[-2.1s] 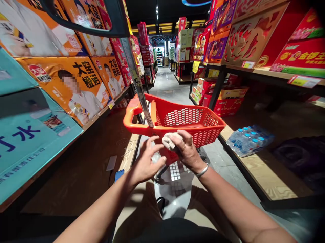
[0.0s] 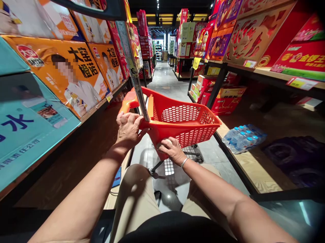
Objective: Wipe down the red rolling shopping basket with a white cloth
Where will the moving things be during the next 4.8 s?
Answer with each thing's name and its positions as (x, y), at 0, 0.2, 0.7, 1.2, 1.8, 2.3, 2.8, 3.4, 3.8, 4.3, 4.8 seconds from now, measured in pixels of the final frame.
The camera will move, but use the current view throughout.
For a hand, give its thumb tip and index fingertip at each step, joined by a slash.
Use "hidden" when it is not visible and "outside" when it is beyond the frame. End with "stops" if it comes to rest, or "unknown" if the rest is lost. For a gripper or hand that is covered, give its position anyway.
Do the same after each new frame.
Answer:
red rolling shopping basket: (173, 125) (175, 124) (172, 124) (169, 124) (164, 124) (163, 124) (163, 123) stops
white cloth: (161, 145) (159, 128) (170, 132) (178, 131) (184, 125) (172, 131) (178, 131) (186, 139) (188, 148) (191, 147) (175, 126)
left hand: (147, 128)/(144, 118) (148, 129)/(144, 119) (146, 130)/(139, 115) (162, 133)/(159, 122) (156, 131)/(152, 123) (154, 130)/(152, 123) (152, 130)/(151, 123) stops
right hand: (164, 148)/(159, 148) (161, 137)/(152, 134) (173, 138)/(166, 135) (183, 136)/(177, 133) (192, 131)/(183, 123) (176, 138)/(169, 133) (179, 137)/(175, 134) (189, 140)/(185, 137) (193, 151)/(186, 149) (198, 148)/(192, 145) (183, 133)/(174, 123)

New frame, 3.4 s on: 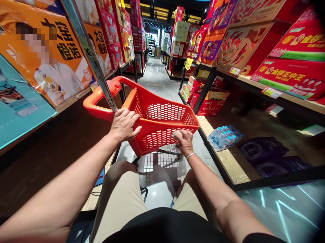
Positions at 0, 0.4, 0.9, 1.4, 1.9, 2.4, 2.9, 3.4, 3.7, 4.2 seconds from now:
red rolling shopping basket: (152, 120) (153, 120) (152, 120) (152, 118) (151, 115) (150, 111) (150, 110) (150, 110) (150, 113) (147, 114)
white cloth: (176, 136) (177, 145) (180, 144) (166, 123) (195, 124) (183, 129) (174, 143) (185, 124) (179, 130) (161, 147)
left hand: (141, 126)/(139, 118) (140, 126)/(139, 118) (140, 126)/(138, 118) (142, 125)/(140, 116) (141, 119)/(137, 111) (155, 125)/(154, 113) (165, 131)/(169, 121) (153, 131)/(159, 123) (162, 138)/(164, 131) (154, 135)/(154, 135)
right hand: (179, 137)/(174, 135) (181, 148)/(175, 146) (186, 146)/(180, 142) (173, 130)/(165, 120) (198, 127)/(194, 123) (185, 132)/(183, 128) (177, 147)/(171, 143) (187, 127)/(182, 123) (182, 135)/(179, 125) (164, 148)/(159, 146)

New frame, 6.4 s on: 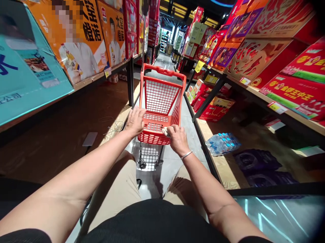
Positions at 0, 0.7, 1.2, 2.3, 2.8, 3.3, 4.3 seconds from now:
red rolling shopping basket: (158, 110) (166, 110) (162, 109) (157, 111) (157, 111) (158, 111) (163, 118)
white cloth: (167, 131) (178, 127) (167, 127) (156, 139) (152, 139) (165, 126) (184, 113)
left hand: (145, 123)/(148, 111) (158, 133)/(165, 127) (158, 139)/(160, 134) (147, 135)/(146, 136) (148, 133)/(151, 135) (150, 137)/(151, 136) (145, 132)/(140, 136)
right hand: (171, 134)/(167, 130) (181, 134)/(176, 127) (172, 129)/(166, 127) (158, 142)/(154, 137) (153, 144)/(149, 143) (165, 132)/(164, 127) (186, 113)/(183, 110)

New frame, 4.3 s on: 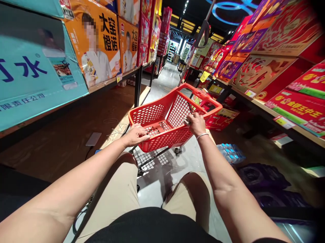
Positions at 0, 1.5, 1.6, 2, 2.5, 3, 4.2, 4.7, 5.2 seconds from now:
red rolling shopping basket: (168, 124) (175, 124) (175, 123) (175, 123) (176, 121) (174, 121) (172, 122) stops
white cloth: (188, 120) (166, 142) (175, 132) (167, 144) (183, 122) (202, 118) (179, 139) (182, 139) (173, 142)
left hand: (149, 137)/(144, 140) (149, 135)/(152, 131) (148, 135)/(151, 130) (147, 133)/(150, 129) (162, 135)/(164, 122) (158, 131)/(159, 123) (156, 129)/(158, 122) (155, 131)/(157, 123) (155, 131)/(157, 124)
right hand: (190, 121)/(187, 118) (169, 144)/(165, 140) (174, 136)/(171, 130) (170, 147)/(165, 146) (187, 126)/(183, 118) (205, 120)/(202, 116) (177, 143)/(173, 141) (185, 141)/(182, 137) (173, 147)/(168, 145)

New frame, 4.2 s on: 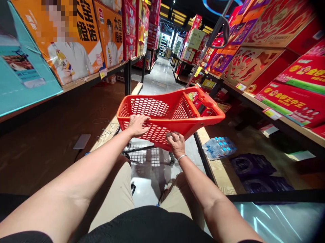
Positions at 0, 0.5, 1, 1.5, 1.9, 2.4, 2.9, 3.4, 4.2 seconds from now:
red rolling shopping basket: (164, 119) (161, 122) (162, 122) (159, 121) (159, 121) (154, 121) (155, 123) (153, 122) (153, 118)
white cloth: (172, 136) (175, 136) (166, 140) (191, 125) (201, 113) (194, 115) (157, 122) (210, 115) (207, 116)
left hand: (148, 128)/(149, 120) (146, 130)/(148, 122) (146, 131)/(148, 122) (145, 130)/(147, 123) (146, 131)/(148, 123) (143, 131)/(144, 124) (143, 132)/(143, 125) (140, 127)/(138, 123) (147, 117)/(144, 112)
right hand: (170, 140)/(166, 139) (178, 139)/(174, 135) (166, 146)/(161, 144) (191, 130)/(188, 122) (203, 120)/(202, 108) (198, 121)/(191, 117) (158, 128)/(152, 126) (210, 121)/(205, 115) (211, 124)/(204, 114)

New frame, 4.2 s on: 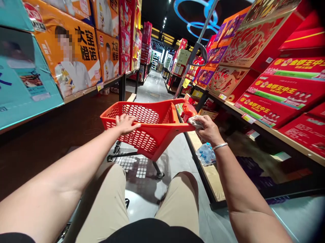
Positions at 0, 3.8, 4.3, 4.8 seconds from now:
red rolling shopping basket: (148, 126) (151, 127) (158, 129) (159, 126)
white cloth: (196, 122) hidden (193, 127) (147, 133)
left hand: (142, 125)/(139, 121) (164, 137)/(162, 130) (147, 119)/(151, 128) (138, 114)/(144, 125)

